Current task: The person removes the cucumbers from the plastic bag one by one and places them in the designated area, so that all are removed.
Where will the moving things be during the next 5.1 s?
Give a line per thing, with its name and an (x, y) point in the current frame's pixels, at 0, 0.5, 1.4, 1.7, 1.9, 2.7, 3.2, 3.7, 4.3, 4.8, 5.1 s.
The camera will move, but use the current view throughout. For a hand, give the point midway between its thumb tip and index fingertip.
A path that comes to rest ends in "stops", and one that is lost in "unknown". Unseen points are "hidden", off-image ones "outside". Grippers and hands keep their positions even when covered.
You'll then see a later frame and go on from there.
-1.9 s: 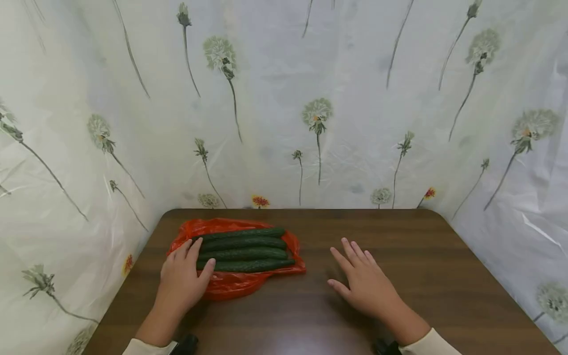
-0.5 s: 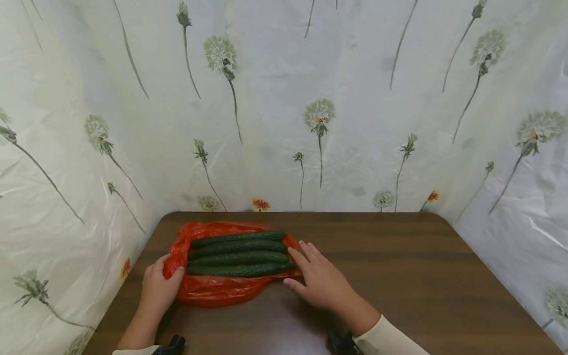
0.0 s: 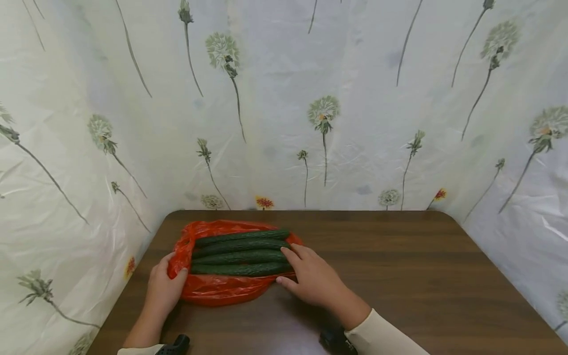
right hand: (290, 260) (279, 253) (262, 252) (254, 253) (248, 254) (242, 264) (241, 268) (243, 271) (242, 271) (242, 270) (247, 265)

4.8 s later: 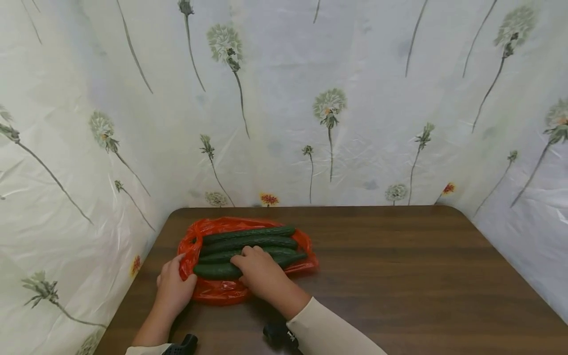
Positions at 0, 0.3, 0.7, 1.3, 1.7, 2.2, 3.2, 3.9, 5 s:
long green cucumber with thin stem end: (248, 267) (253, 262) (257, 260) (275, 257) (289, 254) (307, 253) (341, 246) (359, 249) (364, 250)
right hand: (248, 268) (253, 263) (260, 261) (278, 256) (288, 253) (304, 250) (335, 243) (353, 246) (357, 246)

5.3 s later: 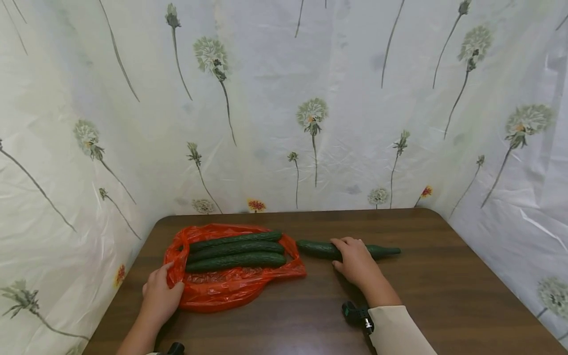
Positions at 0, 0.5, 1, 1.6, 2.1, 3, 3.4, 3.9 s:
right hand: (341, 248) (335, 244) (324, 241) (304, 241) (285, 245) (259, 249) (252, 252) (245, 256)

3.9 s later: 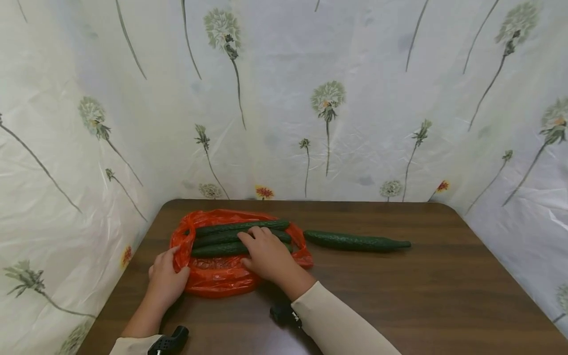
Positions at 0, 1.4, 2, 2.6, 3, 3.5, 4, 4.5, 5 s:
long green cucumber with rounded end: (239, 248) (238, 249) (240, 249) (242, 252) (241, 251) (240, 246) (246, 245) (261, 246) (278, 246)
right hand: (252, 245) (244, 250) (246, 248) (248, 246) (248, 248) (247, 245) (252, 244) (267, 242) (284, 244)

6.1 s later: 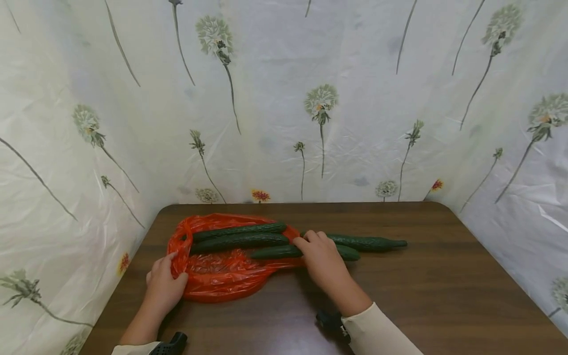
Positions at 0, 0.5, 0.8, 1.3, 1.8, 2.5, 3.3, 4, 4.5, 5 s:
long green cucumber with rounded end: (305, 250) (320, 251) (326, 250) (344, 251) (359, 253) stops
right hand: (308, 248) (321, 247) (327, 247) (344, 249) (357, 249) (361, 249) (360, 252) (354, 248) (343, 248) (327, 248)

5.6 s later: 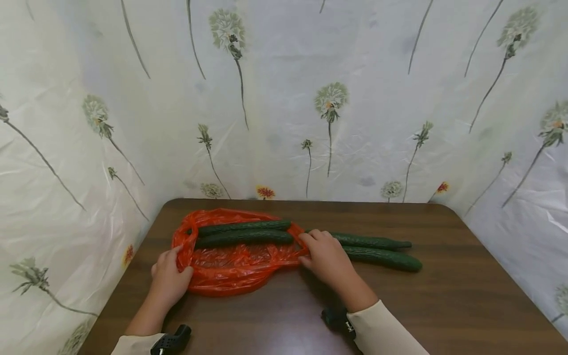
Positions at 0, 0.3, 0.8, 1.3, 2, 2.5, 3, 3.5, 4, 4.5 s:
right hand: (308, 246) (296, 246) (281, 245) (269, 246) (259, 239) (253, 236) (247, 233) (245, 235) (248, 230) (249, 230)

